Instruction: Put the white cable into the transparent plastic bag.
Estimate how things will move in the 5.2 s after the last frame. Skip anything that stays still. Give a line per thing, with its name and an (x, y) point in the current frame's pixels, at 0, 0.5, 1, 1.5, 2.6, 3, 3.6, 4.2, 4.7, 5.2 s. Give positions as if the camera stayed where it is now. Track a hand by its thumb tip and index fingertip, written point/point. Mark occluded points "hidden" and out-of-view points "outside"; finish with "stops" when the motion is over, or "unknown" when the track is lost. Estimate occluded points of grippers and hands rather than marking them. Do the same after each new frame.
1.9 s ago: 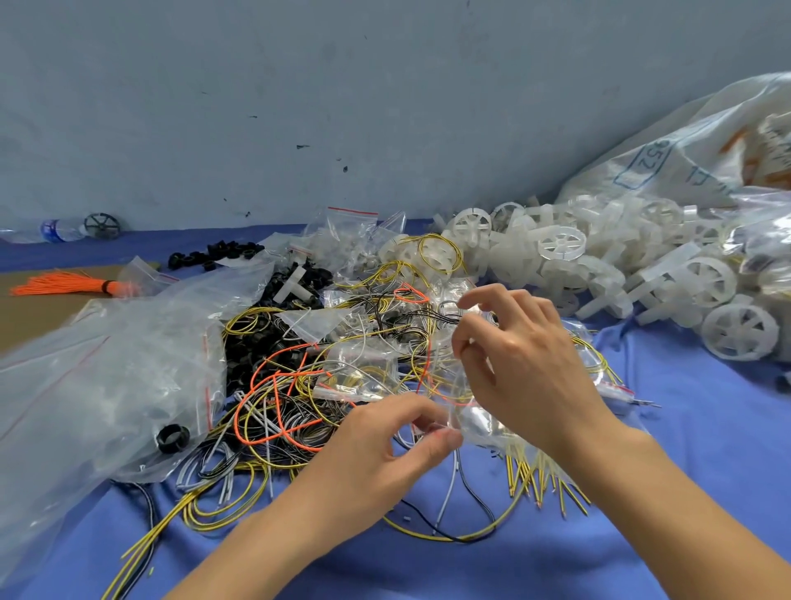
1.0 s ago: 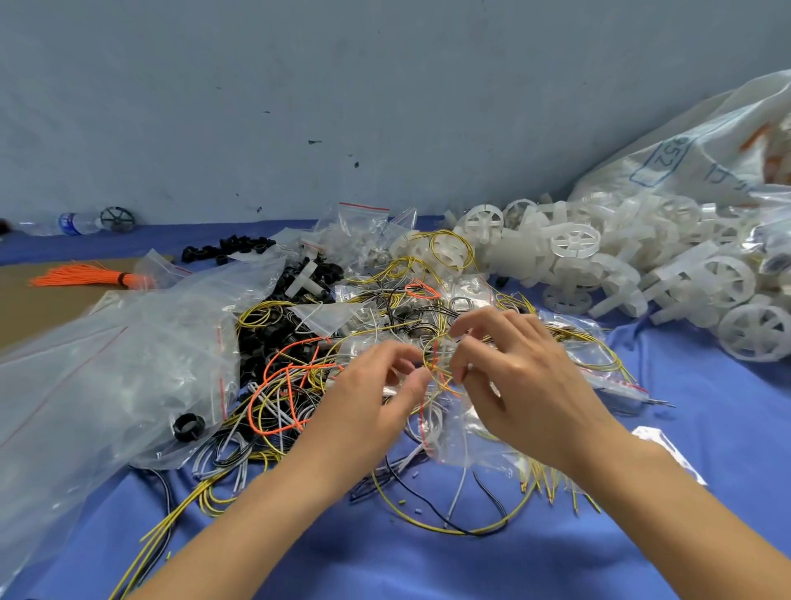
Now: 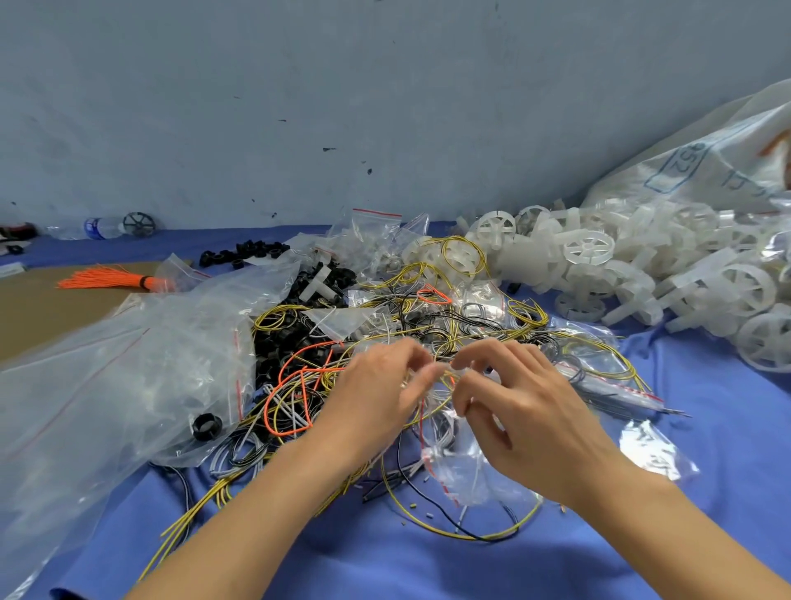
transparent zip bag: (531, 455) (543, 441) (521, 445) (535, 444) (542, 441) (528, 461) (567, 431) (585, 431) (588, 419) (588, 419)
white cable bundle: hidden hidden hidden hidden hidden (409, 459) (439, 427) (439, 399) (387, 304) (429, 310)
left hand: (442, 364)/(433, 366) (313, 337)/(309, 328) (316, 344)/(304, 344) (334, 284)/(335, 302) (361, 355)/(355, 368) (405, 448)/(400, 449) (435, 434)/(427, 430) (440, 402)/(427, 418) (362, 302)/(376, 302) (355, 342)/(366, 343)
right hand: (472, 388)/(465, 401) (493, 383)/(468, 390) (483, 379)/(464, 383) (490, 370)/(476, 381) (492, 367)/(467, 375) (483, 387)/(439, 395) (511, 385)/(509, 408) (528, 388)/(519, 411) (432, 315)/(427, 278) (444, 304)/(438, 311)

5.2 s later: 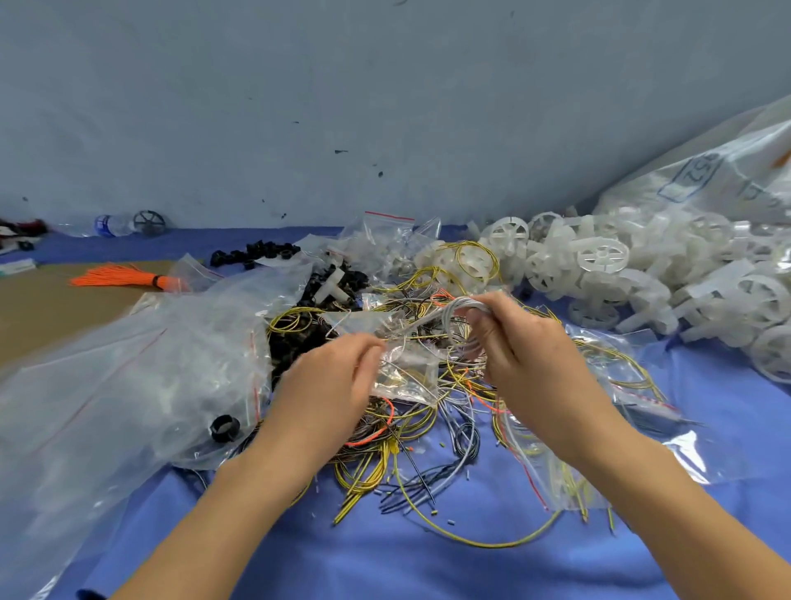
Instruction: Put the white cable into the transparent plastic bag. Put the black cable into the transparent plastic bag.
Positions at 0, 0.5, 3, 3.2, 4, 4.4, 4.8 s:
transparent zip bag: (612, 427) (612, 427) (606, 486) (561, 449) (540, 443) (540, 443) (541, 473)
white cable bundle: (454, 317) (431, 330) hidden (629, 453) (704, 464) stops
left hand: (377, 347)/(387, 348) (431, 341)/(436, 342) unknown
right hand: (471, 311)/(463, 318) (446, 338)/(435, 335) (554, 329)/(536, 327) (567, 317)/(550, 327) (589, 302)/(572, 312) (589, 299)/(571, 308) (470, 363)/(436, 354)

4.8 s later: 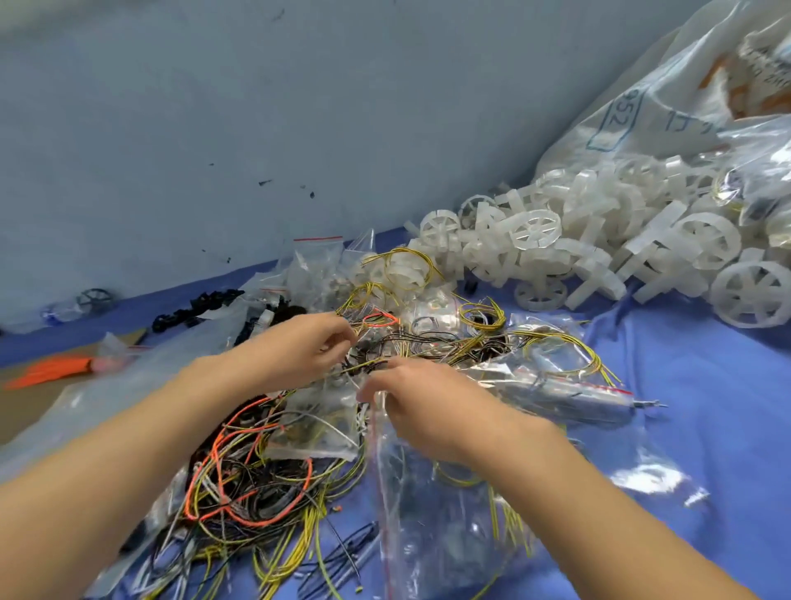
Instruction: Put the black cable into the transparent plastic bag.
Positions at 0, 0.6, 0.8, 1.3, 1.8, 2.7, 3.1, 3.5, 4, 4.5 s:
transparent zip bag: (482, 507) (549, 505) (571, 504) (570, 501) (571, 507) (568, 478) stops
yellow cable bundle: hidden hidden hidden (404, 382) (402, 370) (383, 276) (363, 322) (320, 355) (283, 403) (289, 397)
left hand: (351, 343)/(358, 343) (423, 352)/(425, 355) (386, 347)/(410, 339) (395, 367)/(398, 370) (374, 364)/(386, 376) (376, 263)/(374, 270) (338, 322)/(353, 353) (276, 392)/(294, 409) (268, 398)/(290, 377) (266, 386)/(298, 401)
right hand: (387, 395)/(351, 392) (454, 385)/(440, 398) (477, 374)/(471, 387) (476, 373)/(473, 384) (476, 371)/(475, 384) (442, 310)/(431, 312) (378, 307)/(366, 327) (335, 334)/(316, 353) (273, 355)/(264, 404) (287, 384)/(294, 434)

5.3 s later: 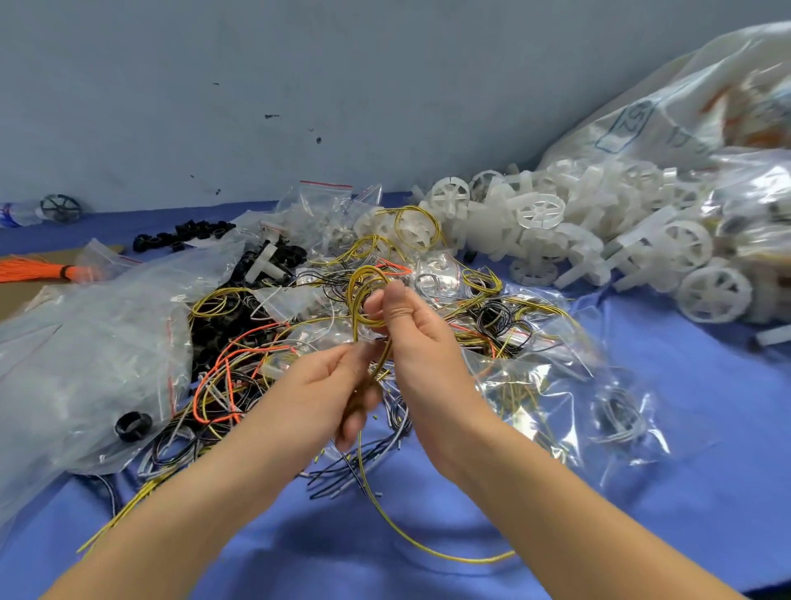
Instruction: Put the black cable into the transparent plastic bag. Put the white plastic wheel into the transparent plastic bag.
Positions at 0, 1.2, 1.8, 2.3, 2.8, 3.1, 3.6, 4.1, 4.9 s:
transparent zip bag: (569, 414) (564, 414) (591, 405) (592, 432) (583, 450) (529, 430) (517, 438) (511, 430) (511, 430)
yellow cable bundle: (368, 303) (445, 410) hidden hidden (647, 416) (613, 405) (608, 404) (594, 409) (594, 409)
left hand: (376, 339)/(391, 382) (421, 433)/(408, 473) (465, 387)/(470, 380) unknown
right hand: (386, 280)/(364, 316) (509, 375)/(452, 385) (512, 336)/(496, 337) (462, 364)/(457, 371) (478, 344)/(434, 337) (452, 330)/(416, 317) (412, 349)/(385, 359) (483, 265)/(453, 262) (600, 239)/(579, 218)

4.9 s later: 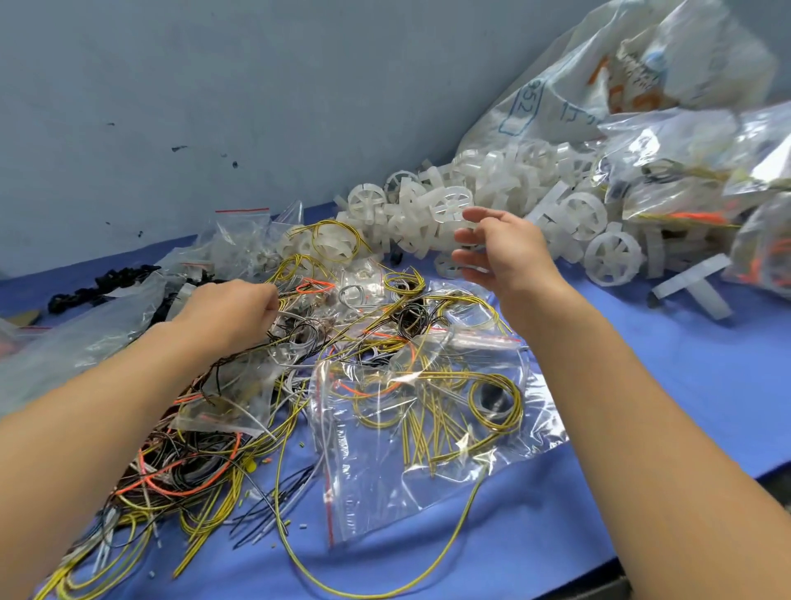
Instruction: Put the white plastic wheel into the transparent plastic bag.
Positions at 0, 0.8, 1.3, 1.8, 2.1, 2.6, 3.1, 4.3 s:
black cable bundle: (409, 317) (409, 317) (413, 318) (365, 243) (292, 254) (211, 340) (173, 347) (220, 332)
left hand: (270, 301)/(272, 305) (316, 281)/(312, 272) (408, 302)/(414, 290) (352, 246)/(352, 240) (303, 274)/(323, 268) (207, 349)/(225, 315) (177, 342)/(202, 351) (257, 355)/(290, 362)
right hand: (485, 229)/(462, 212) (468, 243)/(449, 232) (474, 245)/(454, 234) (436, 226)/(414, 221) (307, 266)/(301, 293) (226, 342)/(219, 378) (181, 346)/(184, 372) (213, 351)/(174, 363)

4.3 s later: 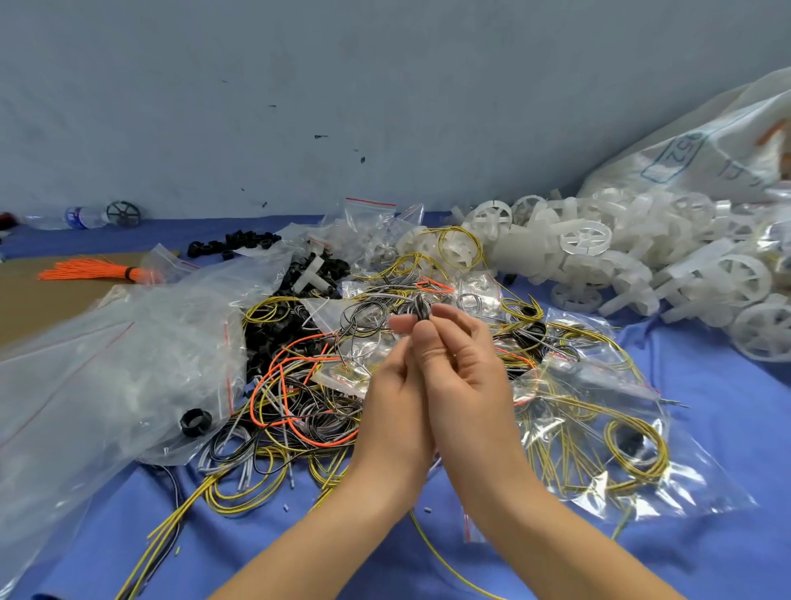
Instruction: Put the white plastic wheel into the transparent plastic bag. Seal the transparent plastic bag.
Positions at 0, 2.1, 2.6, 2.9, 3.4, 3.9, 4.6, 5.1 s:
transparent zip bag: (587, 452) (602, 464) (612, 457) (595, 469) (574, 468) (569, 453) stops
yellow cable bundle: (630, 448) (660, 432) (679, 439) (671, 437) (648, 445) (635, 449) stops
black cable bundle: (421, 307) hidden hidden hidden (626, 434) stops
left hand: (432, 336)/(464, 351) (476, 430)/(488, 444) unknown
right hand: (412, 322)/(381, 324) (511, 383)/(504, 394) (510, 365)/(498, 383) (509, 363)/(488, 375) (444, 377)/(415, 369) (390, 428)/(368, 406) (383, 429)/(367, 409) (387, 424)/(375, 412)

